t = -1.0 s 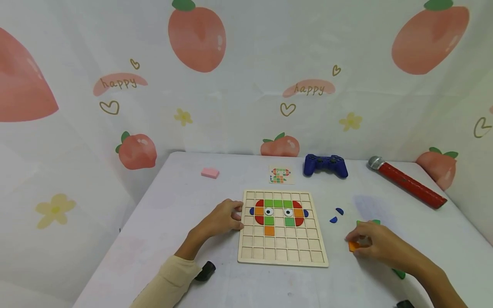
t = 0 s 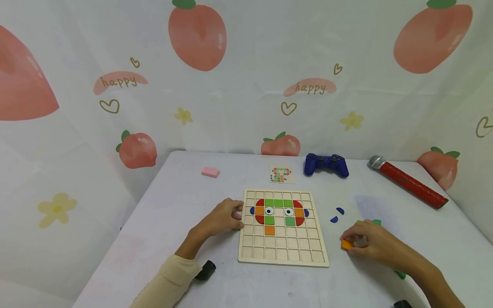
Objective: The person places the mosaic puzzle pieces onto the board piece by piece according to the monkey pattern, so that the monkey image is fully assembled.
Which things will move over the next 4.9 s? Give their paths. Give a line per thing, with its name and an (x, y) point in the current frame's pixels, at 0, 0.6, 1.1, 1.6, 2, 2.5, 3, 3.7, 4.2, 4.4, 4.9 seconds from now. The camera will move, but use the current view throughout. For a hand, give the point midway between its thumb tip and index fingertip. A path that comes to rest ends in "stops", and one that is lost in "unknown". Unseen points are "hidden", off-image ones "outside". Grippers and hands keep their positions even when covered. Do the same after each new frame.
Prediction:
orange square tile: (347, 245) (318, 237) (297, 231) (282, 230) stops
right hand: (343, 249) (313, 242) (292, 235) (278, 233) (277, 234) (277, 234) (285, 234) (332, 241) (359, 250) (364, 253) (368, 255)

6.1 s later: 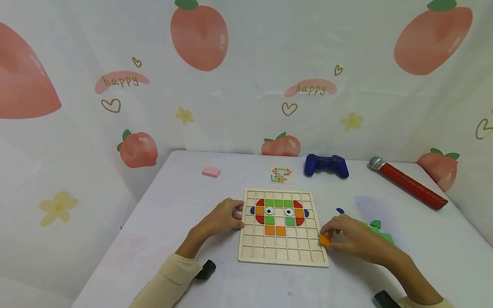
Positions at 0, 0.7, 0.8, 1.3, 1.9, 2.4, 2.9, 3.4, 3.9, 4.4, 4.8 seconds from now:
orange square tile: (325, 240) (292, 242) (289, 242) (283, 240) stops
right hand: (321, 245) (287, 245) (284, 246) (279, 244) (278, 243) (280, 243) (285, 243) (318, 240) (360, 240) (373, 246) (373, 244)

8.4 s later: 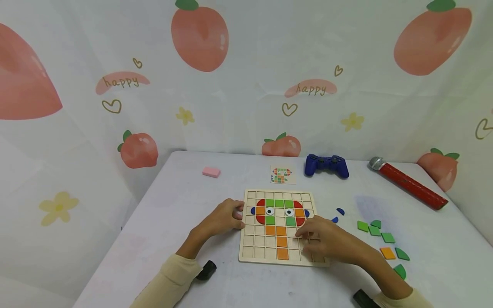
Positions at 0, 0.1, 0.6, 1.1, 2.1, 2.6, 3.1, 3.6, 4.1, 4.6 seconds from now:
green square tile: (375, 231) (375, 231) (375, 231) (375, 231) (375, 231) (375, 229) (360, 226) (325, 231) (302, 237) (282, 245)
right hand: (296, 248) (302, 243) (334, 227) (362, 225) (375, 229) (374, 230) (358, 229) (322, 235) (297, 243) (277, 250)

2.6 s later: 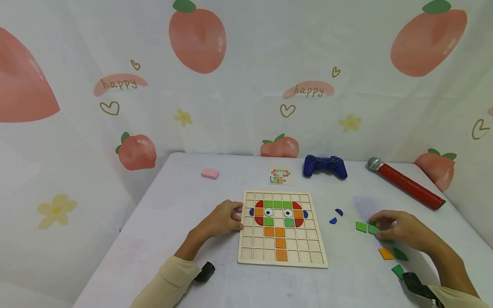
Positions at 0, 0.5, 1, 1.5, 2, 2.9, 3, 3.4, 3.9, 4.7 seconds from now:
green square tile: (374, 229) (358, 226) (324, 232) (300, 238) (281, 246) (270, 253) stops
right hand: (372, 231) (356, 229) (320, 236) (296, 244) (276, 251) (265, 260) (265, 260) (276, 251) (313, 233) (359, 226)

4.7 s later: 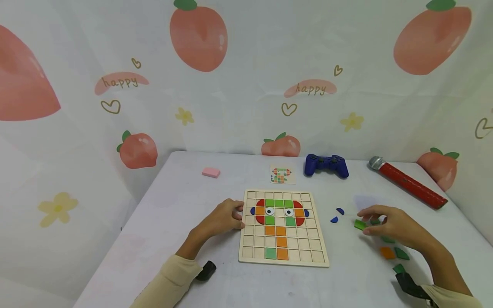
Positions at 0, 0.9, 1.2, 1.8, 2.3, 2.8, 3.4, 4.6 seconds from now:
green square tile: (387, 240) (387, 234) (388, 233) (377, 225) (345, 225) (317, 229) (292, 233) (270, 240)
right hand: (360, 225) (384, 233) (385, 233) (376, 227) (342, 230) (312, 233) (288, 237) (264, 244)

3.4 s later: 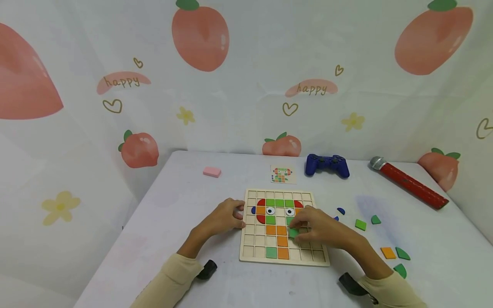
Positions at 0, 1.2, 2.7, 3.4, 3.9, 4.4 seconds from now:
green square tile: (293, 233) (271, 240) stops
right hand: (288, 237) (265, 244) (342, 213) (373, 218) stops

